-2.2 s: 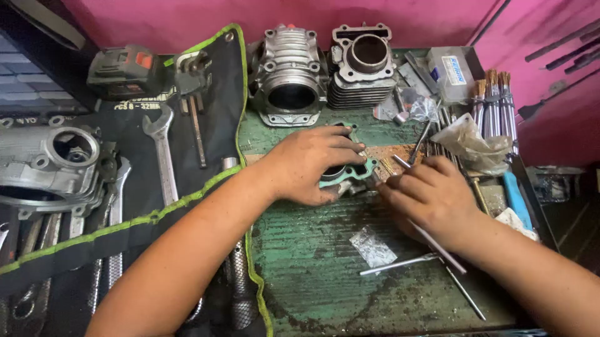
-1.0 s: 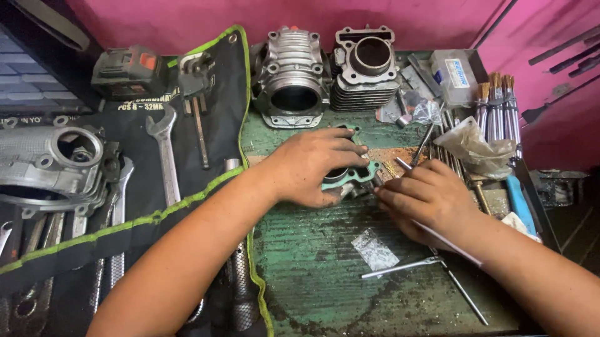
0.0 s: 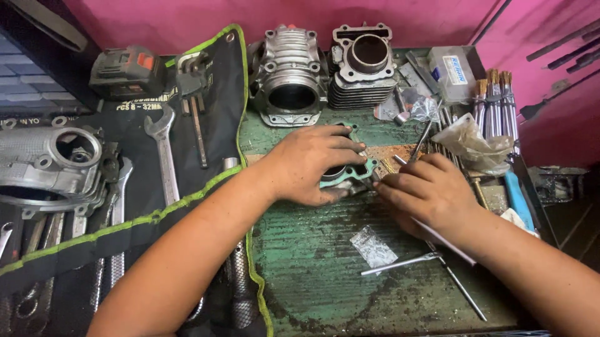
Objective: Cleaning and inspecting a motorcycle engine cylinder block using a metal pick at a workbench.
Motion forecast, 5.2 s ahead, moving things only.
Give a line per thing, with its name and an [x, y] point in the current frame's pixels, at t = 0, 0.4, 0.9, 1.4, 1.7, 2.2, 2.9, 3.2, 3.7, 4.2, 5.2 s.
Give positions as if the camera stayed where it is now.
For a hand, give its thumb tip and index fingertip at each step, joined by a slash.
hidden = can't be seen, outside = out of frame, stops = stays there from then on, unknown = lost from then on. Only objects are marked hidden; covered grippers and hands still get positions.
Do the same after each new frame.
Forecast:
dirty finned cylinder block with green gasket: [345, 168] [343, 164] [343, 164] [343, 164] [343, 163] [342, 162] [342, 163] [340, 163] [336, 167] [345, 173] [342, 151]
long metal pick: [432, 232] [432, 227] [438, 237] [447, 217] [450, 203] [446, 204] [441, 211] [444, 216] [457, 205] [447, 194] [438, 195]
left hand: [344, 194]/[361, 163] [347, 186]/[346, 145] [346, 186]/[346, 146] [345, 186]/[346, 147] [346, 186]/[346, 147] [344, 187]/[343, 148] [344, 187]/[346, 147] [343, 187]/[346, 145] [348, 161]/[341, 134] [348, 133]/[339, 130] [335, 190]/[332, 110]
right hand: [389, 200]/[377, 190] [385, 196]/[381, 185] [390, 204]/[387, 196] [382, 203]/[377, 194] [386, 192]/[388, 186] [389, 191]/[385, 180] [386, 194]/[383, 186] [383, 203]/[380, 196] [409, 180]/[412, 166] [408, 167]/[402, 153] [395, 174]/[394, 156]

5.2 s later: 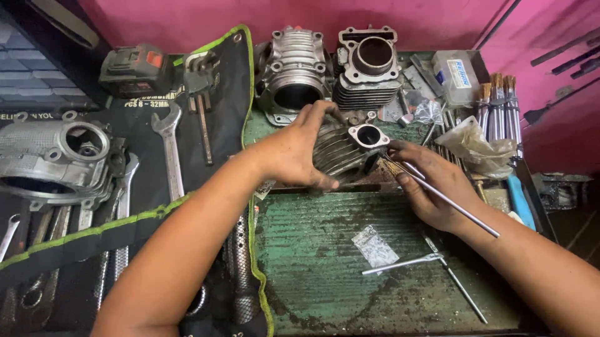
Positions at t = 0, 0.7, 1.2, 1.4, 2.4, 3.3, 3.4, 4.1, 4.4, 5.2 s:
dirty finned cylinder block with green gasket: [345, 150] [338, 151] [340, 153] [339, 152] [348, 162] stops
long metal pick: [440, 195] [455, 183] [452, 168] [451, 168] [426, 209] [425, 227] [424, 219] [425, 209] [419, 224] [428, 207]
left hand: [338, 189]/[336, 110] [340, 178]/[347, 115] [340, 184]/[351, 113] [331, 169]/[355, 112] [338, 178]/[371, 144] stops
right hand: [397, 173]/[396, 155] [404, 172]/[388, 168] [399, 172]/[386, 175] [396, 174]/[386, 173] [392, 194]/[386, 185] [385, 203]/[376, 201] [388, 201]/[378, 198] [384, 193]/[379, 190] [384, 202]/[376, 198] [387, 191]/[379, 187]

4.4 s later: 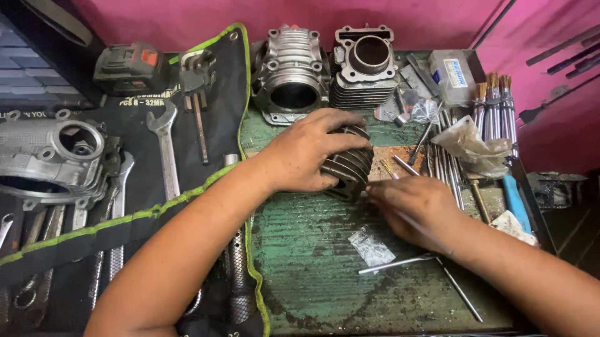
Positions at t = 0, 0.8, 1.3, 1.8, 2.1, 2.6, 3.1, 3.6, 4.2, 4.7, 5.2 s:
long metal pick: [415, 225] [425, 207] [420, 221] [424, 211] [419, 226] [422, 221] [430, 189] [432, 166] [430, 177] [423, 206] [424, 211]
right hand: [381, 203]/[373, 199] [384, 192]/[376, 187] [378, 201]/[377, 200] [381, 197]/[376, 195] [387, 207]/[384, 204] [377, 200]/[371, 198] [381, 191]/[377, 187] [379, 182]/[381, 176] [382, 177]/[380, 173] [369, 205]/[377, 201] [373, 204]/[380, 202]

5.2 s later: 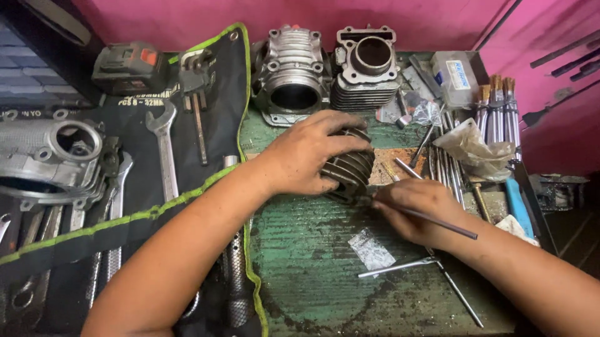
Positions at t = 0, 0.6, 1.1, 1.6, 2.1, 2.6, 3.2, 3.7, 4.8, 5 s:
dirty finned cylinder block with green gasket: [345, 165] [345, 165] [344, 165] [345, 164] [344, 164] [344, 163] [345, 163] [343, 159] stops
long metal pick: [425, 216] [423, 228] [422, 236] [414, 244] [421, 234] [419, 239] [411, 252] [427, 238] [451, 196] [449, 213]
left hand: [336, 183]/[367, 147] [336, 181]/[370, 146] [335, 182]/[368, 146] [336, 181]/[367, 146] [337, 182]/[370, 146] [337, 183]/[369, 145] [336, 184]/[367, 145] [339, 175]/[357, 132] [327, 145]/[331, 107] [328, 146]/[334, 107]
right hand: [373, 208]/[380, 206] [378, 210]/[379, 208] [378, 215]/[374, 211] [380, 214]/[369, 211] [381, 212]/[369, 208] [387, 217]/[378, 212] [380, 222]/[372, 220] [386, 212]/[380, 211] [398, 181]/[393, 175] [395, 196]/[392, 191]

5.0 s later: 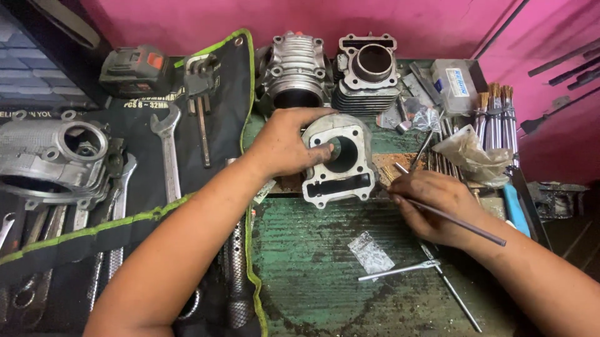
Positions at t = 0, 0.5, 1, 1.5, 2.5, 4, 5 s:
left hand: [328, 149]/[334, 112] [328, 151]/[334, 112] [330, 168]/[347, 115] [340, 211]/[372, 137] stops

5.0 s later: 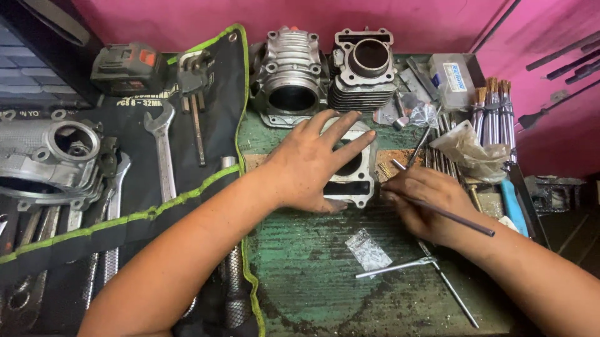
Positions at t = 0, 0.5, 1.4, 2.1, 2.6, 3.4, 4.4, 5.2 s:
right hand: [387, 198]/[384, 188] [386, 206]/[382, 201] [382, 203]/[382, 194] [386, 200]/[385, 196] [385, 198]/[382, 188] [385, 200]/[380, 191] [385, 200]/[384, 193] [384, 207]/[390, 199]

